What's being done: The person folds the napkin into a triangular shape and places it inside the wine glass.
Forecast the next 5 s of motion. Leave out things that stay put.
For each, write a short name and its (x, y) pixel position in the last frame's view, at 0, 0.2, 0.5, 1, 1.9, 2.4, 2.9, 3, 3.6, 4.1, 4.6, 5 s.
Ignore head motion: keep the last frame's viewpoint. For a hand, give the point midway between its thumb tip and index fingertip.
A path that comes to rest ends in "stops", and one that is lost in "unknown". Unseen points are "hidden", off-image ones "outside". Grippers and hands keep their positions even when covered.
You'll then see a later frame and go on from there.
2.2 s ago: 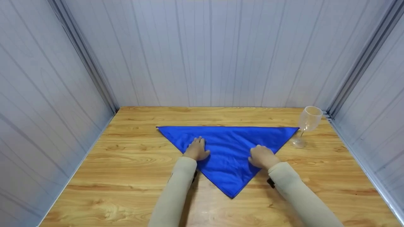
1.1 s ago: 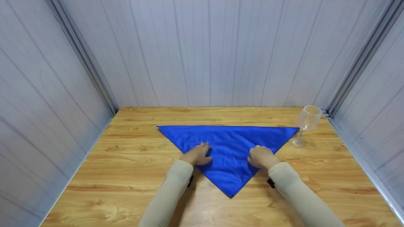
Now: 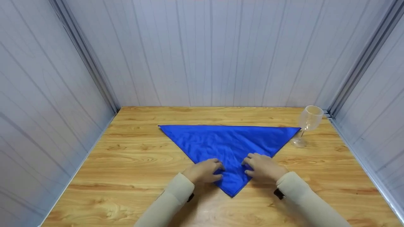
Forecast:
left hand: (221, 172) (222, 174) (223, 178) (223, 186) (221, 187) (223, 184) (226, 185) (226, 184) (227, 182) (226, 185) stops
right hand: (242, 168) (240, 173) (238, 181) (238, 188) (238, 188) (234, 187) (233, 183) stops

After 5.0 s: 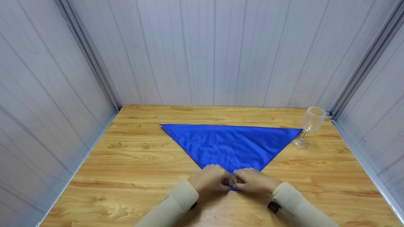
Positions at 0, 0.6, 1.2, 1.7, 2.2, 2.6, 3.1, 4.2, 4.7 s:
left hand: (229, 186) (227, 183) (228, 180) (226, 178) (227, 178) (227, 178) (227, 181) (227, 174) (226, 174)
right hand: (233, 184) (233, 187) (233, 182) (234, 180) (233, 178) (235, 177) (235, 176) (236, 179) (238, 174)

